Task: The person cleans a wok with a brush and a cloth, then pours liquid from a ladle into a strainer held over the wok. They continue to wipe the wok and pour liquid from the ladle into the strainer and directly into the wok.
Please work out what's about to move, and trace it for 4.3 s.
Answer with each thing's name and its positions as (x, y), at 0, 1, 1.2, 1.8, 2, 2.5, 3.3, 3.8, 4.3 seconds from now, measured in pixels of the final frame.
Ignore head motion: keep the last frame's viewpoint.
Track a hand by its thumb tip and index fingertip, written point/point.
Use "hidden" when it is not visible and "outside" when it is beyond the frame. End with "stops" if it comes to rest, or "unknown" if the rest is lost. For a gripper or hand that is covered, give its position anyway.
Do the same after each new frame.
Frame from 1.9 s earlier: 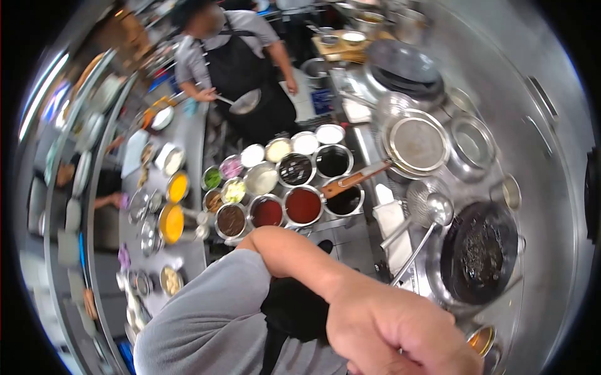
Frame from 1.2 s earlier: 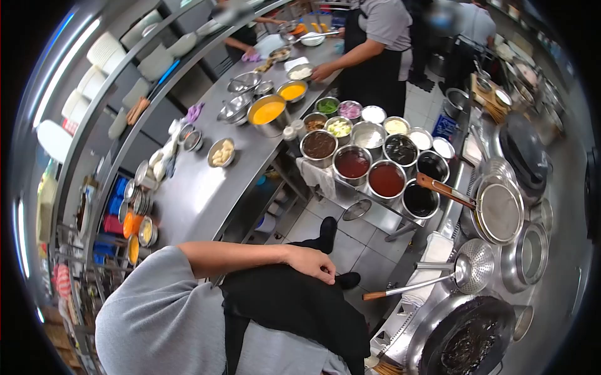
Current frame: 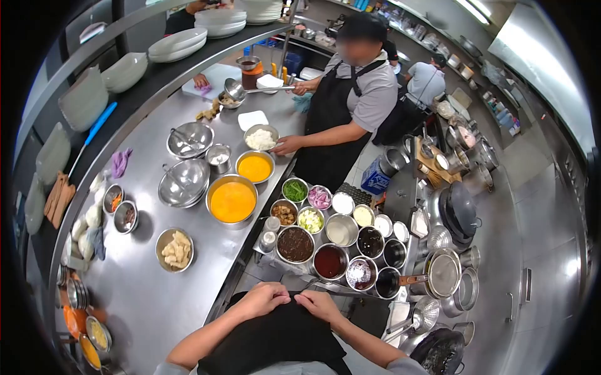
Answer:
wire mesh strainer with wooden handle: (440, 275) (440, 275) (440, 275) (444, 276) (446, 281) (474, 301) (449, 273) (449, 278) (465, 285)
left hand: (288, 301)/(285, 298) (174, 256)/(177, 254) (172, 258)/(176, 255) (332, 283)/(330, 279) (421, 291)/(416, 288) (413, 292)/(412, 292) (306, 299)/(309, 300) (428, 298)/(418, 301) (436, 307)/(434, 304)
right hand: (295, 300)/(300, 301) (343, 282)/(340, 287) (398, 289)/(394, 288) (416, 287)/(415, 287) (420, 296)/(420, 296) (440, 324)/(442, 323) (434, 292)/(430, 296) (415, 323)/(414, 321) (379, 359)/(383, 359)

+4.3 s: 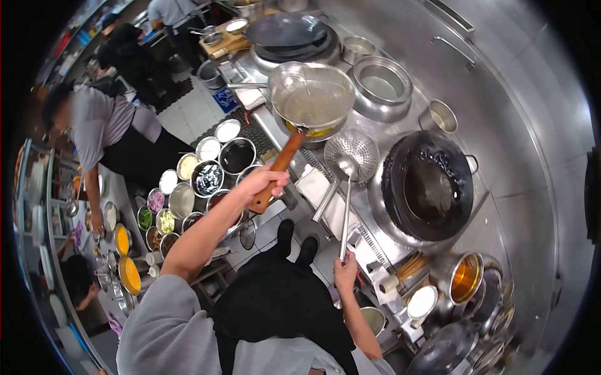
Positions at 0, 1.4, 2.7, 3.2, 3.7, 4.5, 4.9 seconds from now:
wire mesh strainer with wooden handle: (311, 101) (312, 105) (293, 62) (316, 103) (315, 104) (315, 104) (308, 102)
long-handled steel ladle: (348, 170) (423, 167) (326, 107) (431, 175) (446, 187) (455, 183) (387, 115)
left hand: (288, 174)/(287, 171) (269, 164)/(271, 169) (245, 140)/(252, 138) (288, 196)/(289, 172) (351, 275)/(349, 271) (366, 195)/(357, 178) (279, 177)/(280, 172)
right hand: (334, 258)/(342, 252) (411, 246)/(404, 238) (338, 188)/(323, 178) (400, 249)/(391, 240) (374, 265)/(384, 259) (414, 271)/(417, 264) (374, 207)/(372, 201)

